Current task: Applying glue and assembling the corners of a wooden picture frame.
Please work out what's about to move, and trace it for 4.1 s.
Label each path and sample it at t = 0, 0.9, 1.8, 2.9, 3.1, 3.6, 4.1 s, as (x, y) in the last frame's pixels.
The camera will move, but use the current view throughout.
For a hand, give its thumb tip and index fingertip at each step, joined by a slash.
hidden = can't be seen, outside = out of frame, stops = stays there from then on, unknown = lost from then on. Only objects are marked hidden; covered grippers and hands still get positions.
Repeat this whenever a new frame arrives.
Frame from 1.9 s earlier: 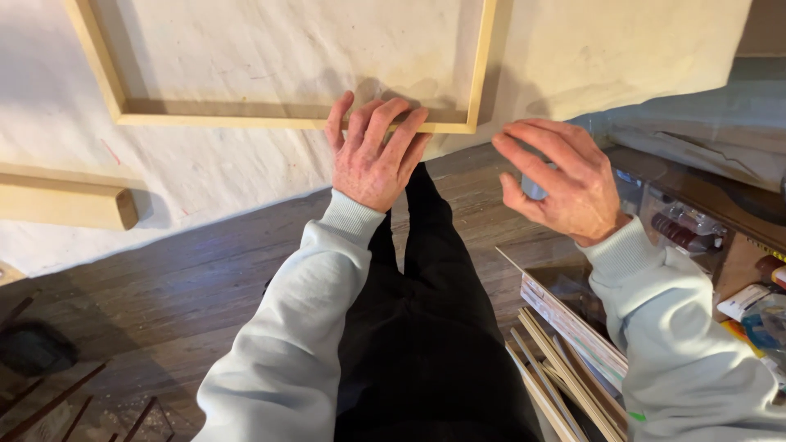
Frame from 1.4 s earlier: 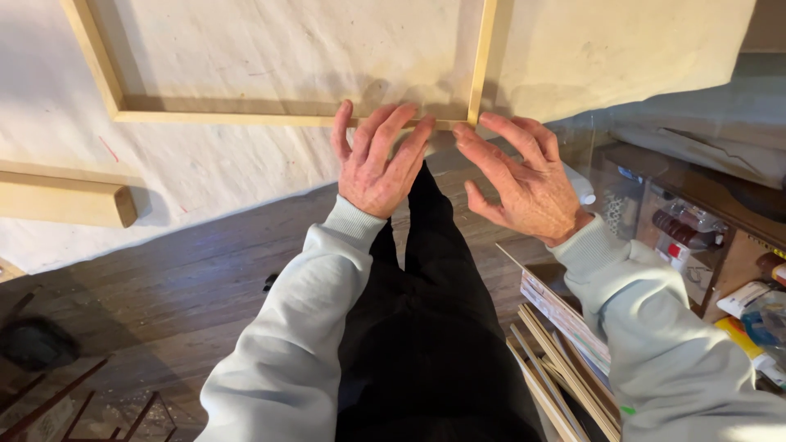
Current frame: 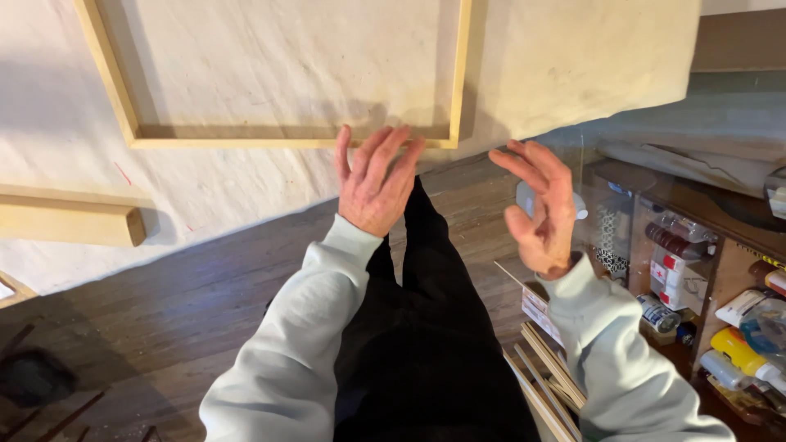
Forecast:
light wooden picture frame: (280, 37) (280, 37) outside hidden outside outside outside
left hand: (408, 163)/(419, 137) (428, 238)/(430, 226) (405, 154)/(406, 115) unknown
right hand: (496, 211)/(526, 150) (568, 250)/(561, 182) (610, 334)/(607, 266) outside/(779, 383) outside outside outside

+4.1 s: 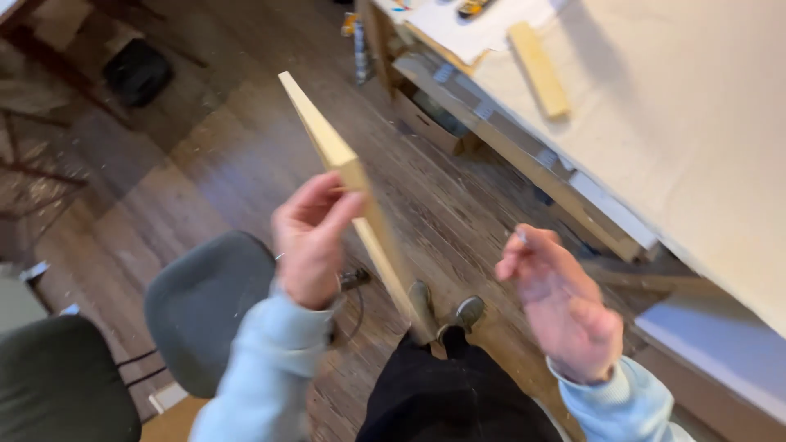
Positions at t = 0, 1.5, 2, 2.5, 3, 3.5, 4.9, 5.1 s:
light wooden picture frame: (359, 203) (386, 218) (393, 220) (395, 215) (405, 213) (406, 207) (355, 196) (366, 234)
left hand: (354, 198)/(346, 172) (532, 295)/(506, 267) (544, 304)/(527, 274) (545, 304)/(532, 273) (548, 301)/(531, 269) (550, 297)/(535, 263) (370, 183)/(356, 168) (410, 222)/(399, 199)
right hand: (582, 299)/(520, 228) (568, 373)/(527, 270) (642, 354)/(552, 248) (694, 389)/(541, 282) (605, 406)/(563, 265) (646, 422)/(559, 278) (605, 289)/(501, 217) (585, 297)/(485, 212)

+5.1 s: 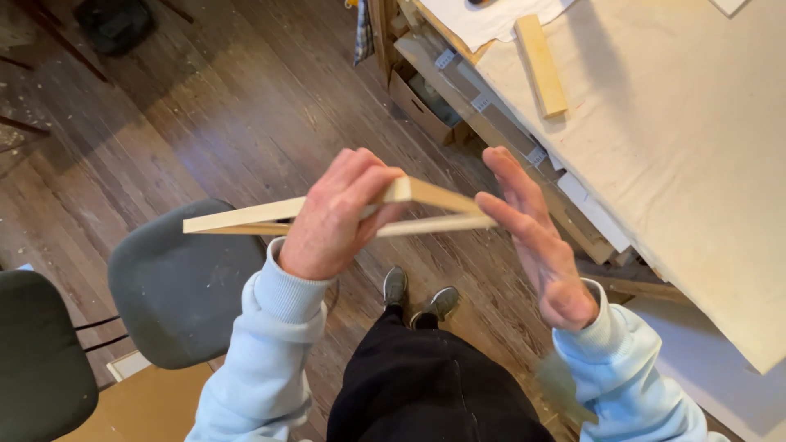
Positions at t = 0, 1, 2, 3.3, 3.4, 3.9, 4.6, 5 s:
light wooden picture frame: (356, 215) (395, 266) (382, 257) (406, 258) (410, 259) (450, 267) (433, 246) (474, 270)
left hand: (405, 206)/(396, 181) (477, 321)/(499, 280) (478, 322)/(499, 282) (490, 333)/(515, 294) (489, 329)/(514, 290) (326, 249)/(324, 224) (215, 207)/(197, 162) (531, 323)/(538, 237)
right hand: (580, 292)/(485, 201) (637, 389)/(532, 287) (651, 435)/(593, 329) (516, 325)/(555, 203) (517, 318)/(543, 190) (661, 334)/(739, 268) (632, 268)/(771, 233) (566, 277)/(693, 237)

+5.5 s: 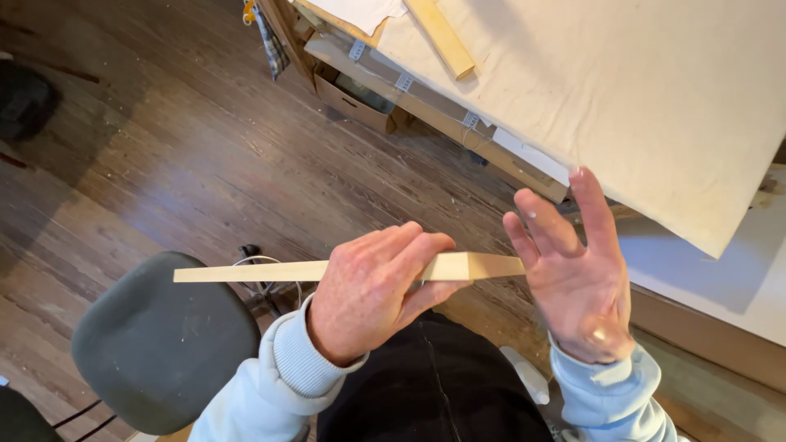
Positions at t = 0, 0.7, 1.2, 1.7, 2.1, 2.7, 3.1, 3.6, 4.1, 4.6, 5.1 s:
light wooden picture frame: (362, 269) (367, 268) (366, 267) (370, 263) (354, 259) (357, 256) (349, 255) (357, 234) (247, 159) (227, 146) (202, 156)
left hand: (455, 285)/(442, 247) (466, 311)/(453, 260) (464, 305)/(454, 257) (464, 303)/(453, 259) (462, 304)/(442, 272) (469, 311)/(453, 278) (466, 311)/(451, 272) (358, 219)/(352, 216) (298, 216)/(300, 184) (391, 236)/(379, 204) (398, 239)/(386, 208)
right hand: (594, 326)/(580, 169) (540, 434)/(555, 289) (612, 432)/(493, 282) (660, 420)/(532, 276) (692, 228)/(503, 244) (620, 387)/(488, 284) (717, 409)/(529, 346) (649, 356)/(518, 253) (564, 249)/(458, 200) (473, 320)/(397, 221) (499, 309)/(428, 210)

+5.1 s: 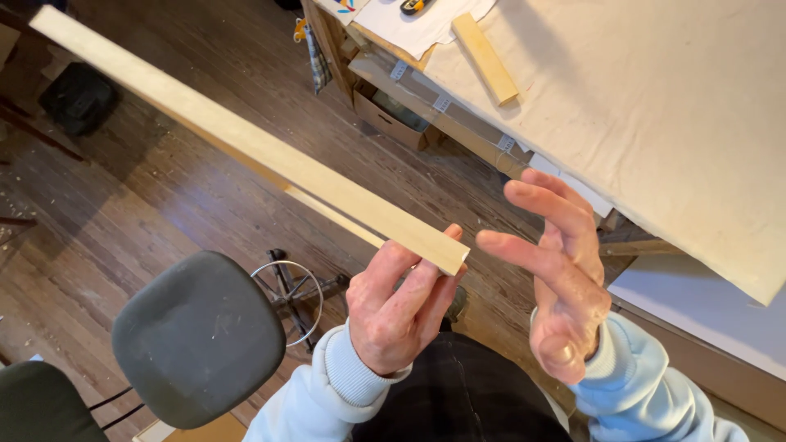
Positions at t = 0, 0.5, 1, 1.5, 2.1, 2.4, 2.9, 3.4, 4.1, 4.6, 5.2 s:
light wooden picture frame: (289, 172) (274, 167) (284, 168) (287, 169) (288, 167) (296, 163) (292, 155) (328, 161) (388, 192) (325, 201) (284, 149)
left hand: (457, 262)/(453, 232) (462, 269)/(461, 238) (462, 271)/(463, 242) (465, 266)/(464, 238) (466, 265)/(468, 236) (471, 261)/(472, 232) (468, 266)/(472, 243) (466, 270)/(472, 237) (474, 259)/(474, 223) (493, 229)/(483, 212) (495, 256)/(512, 218)
right hand: (567, 341)/(493, 237) (573, 374)/(475, 270) (565, 377)/(495, 254) (588, 343)/(504, 246) (594, 401)/(497, 311) (528, 356)/(503, 256) (474, 251)/(500, 135) (489, 242)/(535, 121) (506, 270)/(507, 198) (571, 273)/(579, 192) (598, 262)/(609, 191)

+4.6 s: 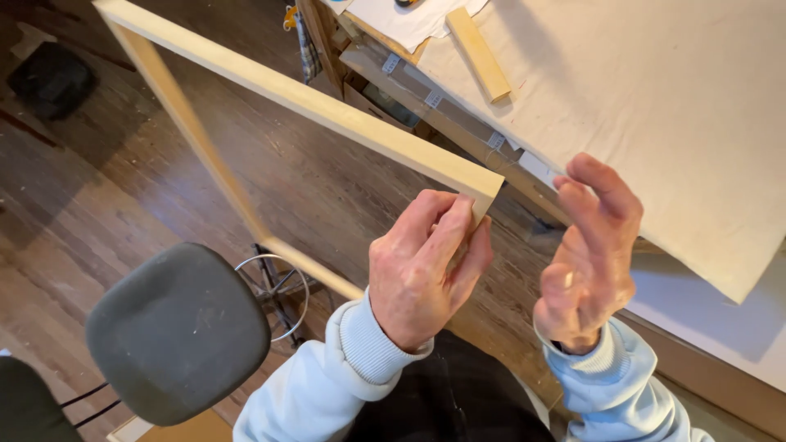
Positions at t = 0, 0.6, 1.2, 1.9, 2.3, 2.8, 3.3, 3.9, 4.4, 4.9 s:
light wooden picture frame: (313, 190) (270, 134) (352, 105) (444, 154) (491, 178) (473, 206) (454, 225) (350, 201) (339, 174) (362, 129)
left hand: (484, 223)/(476, 205) (485, 251)/(503, 212) (514, 295)/(524, 283) (503, 304)/(530, 286) (466, 218)/(465, 182) (565, 194)/(598, 143) (517, 232)/(538, 179) (366, 229)/(375, 205) (342, 198)/(344, 176) (363, 149)/(362, 123)
right hand: (562, 267)/(572, 186) (588, 258)/(600, 187) (605, 204)/(678, 125) (604, 212)/(743, 136) (565, 259)/(712, 180) (593, 253)/(716, 168) (571, 272)/(621, 169) (549, 2)/(483, 4) outside outside

